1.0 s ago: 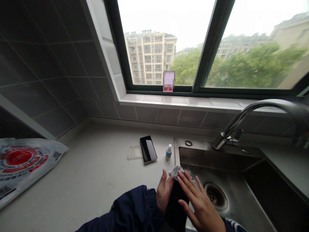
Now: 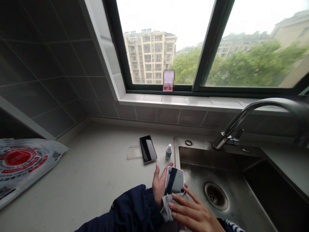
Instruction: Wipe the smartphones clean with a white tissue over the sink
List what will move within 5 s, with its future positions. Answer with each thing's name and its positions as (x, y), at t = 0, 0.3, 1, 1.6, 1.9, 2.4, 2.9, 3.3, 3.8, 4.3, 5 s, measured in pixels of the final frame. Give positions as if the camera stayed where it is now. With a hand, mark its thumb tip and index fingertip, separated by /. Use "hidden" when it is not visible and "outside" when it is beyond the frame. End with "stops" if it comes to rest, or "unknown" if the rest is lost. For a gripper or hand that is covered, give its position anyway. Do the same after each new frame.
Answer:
smartphone with pale pink edges: (174, 192) (173, 193) (176, 201) (176, 201) (176, 200) (177, 197) (178, 201) (178, 202) (176, 196) (174, 194) (176, 199)
white tissue: (169, 206) (172, 202) (177, 176) (179, 176) (176, 180) (172, 191) (176, 176) (176, 174) (172, 182) (166, 206) (176, 178)
left hand: (158, 164)/(174, 164) (158, 164)/(175, 163) (164, 166)/(182, 168) (164, 167)/(182, 169) (162, 166)/(180, 167) (160, 165)/(178, 167) (166, 171)/(182, 168) (168, 172)/(186, 170) (160, 165)/(177, 165) (158, 164)/(174, 163) (164, 166)/(180, 167)
right hand: (180, 231)/(173, 216) (185, 216)/(178, 210) (188, 196)/(181, 182) (186, 199)/(178, 186) (183, 207)/(175, 193) (181, 212)/(173, 197) (180, 206)/(176, 183) (181, 203)/(178, 179) (178, 216)/(171, 191) (177, 231)/(168, 220) (185, 200)/(178, 184)

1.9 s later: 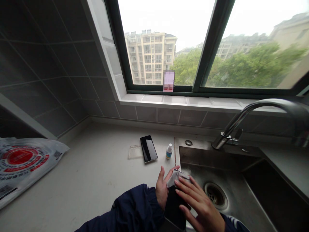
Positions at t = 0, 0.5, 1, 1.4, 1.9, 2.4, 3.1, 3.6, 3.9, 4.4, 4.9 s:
smartphone with pale pink edges: (177, 198) (177, 196) (179, 199) (179, 200) (176, 195) (175, 192) (177, 197) (178, 200) (177, 198) (147, 182) (130, 157)
white tissue: (177, 179) (172, 190) (177, 175) (177, 173) (172, 181) (167, 204) (177, 177) (185, 174) (193, 176) (191, 179) (190, 179)
left hand: (163, 165)/(180, 166) (161, 164)/(178, 166) (167, 170)/(183, 167) (169, 171)/(186, 169) (160, 165)/(177, 164) (159, 163)/(174, 163) (165, 165)/(180, 166) (167, 167)/(183, 168) (163, 168)/(178, 166) (148, 161)/(148, 157) (134, 146)/(127, 141)
right hand: (184, 206)/(176, 192) (182, 210)/(174, 195) (180, 205)/(176, 182) (181, 202)/(179, 178) (179, 214)/(172, 189) (178, 228)/(169, 218) (186, 199)/(179, 182) (192, 186)/(187, 177) (198, 177)/(194, 172) stops

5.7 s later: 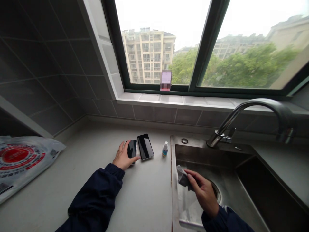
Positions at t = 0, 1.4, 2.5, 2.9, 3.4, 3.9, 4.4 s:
black smartphone: (145, 147) (147, 145) (141, 154) (150, 168) (165, 177) (164, 181) (166, 181)
white tissue: (183, 177) (182, 179) (185, 181) (184, 184) (187, 180) (185, 176) (188, 174)
left hand: (138, 157)/(129, 140) (150, 146)/(139, 136) (139, 151)/(143, 149) (148, 159)/(160, 164) (162, 165)/(178, 177) stops

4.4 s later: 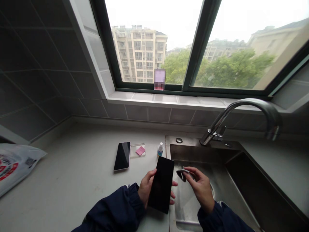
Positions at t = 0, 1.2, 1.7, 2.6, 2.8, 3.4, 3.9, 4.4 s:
black smartphone: (162, 184) (165, 182) (167, 183) (169, 187) stops
white tissue: (183, 175) (163, 182) (163, 179) (167, 173) (168, 173) stops
left hand: (157, 168)/(173, 177) (157, 164)/(178, 174) (157, 164)/(179, 176) (160, 165)/(175, 164) (161, 166)/(178, 168) (159, 166)/(172, 166) (160, 165)/(175, 167) (160, 166)/(177, 168)
right hand: (184, 173)/(185, 169) (167, 199)/(160, 187) (163, 199)/(158, 181) (167, 185)/(166, 165) (168, 182)/(168, 164) (167, 184)/(165, 167) (169, 182)/(165, 168) (170, 181)/(166, 167)

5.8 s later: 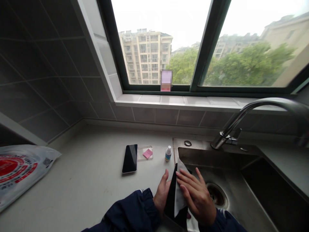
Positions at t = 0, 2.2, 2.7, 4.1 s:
white tissue: (181, 187) (180, 191) (179, 183) (178, 180)
right hand: (183, 188)/(175, 178) (181, 193)/(173, 182) (182, 188)/(176, 176) (182, 186)/(179, 170)

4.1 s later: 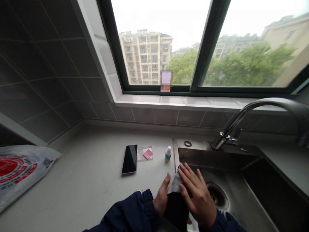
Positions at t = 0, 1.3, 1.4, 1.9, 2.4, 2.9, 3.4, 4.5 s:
left hand: (170, 173)/(191, 180) (169, 172)/(190, 180) (169, 172)/(190, 180) (169, 174)/(190, 180) (169, 174)/(194, 188) (169, 174)/(190, 181) (171, 173)/(190, 174) (171, 174)/(189, 174)

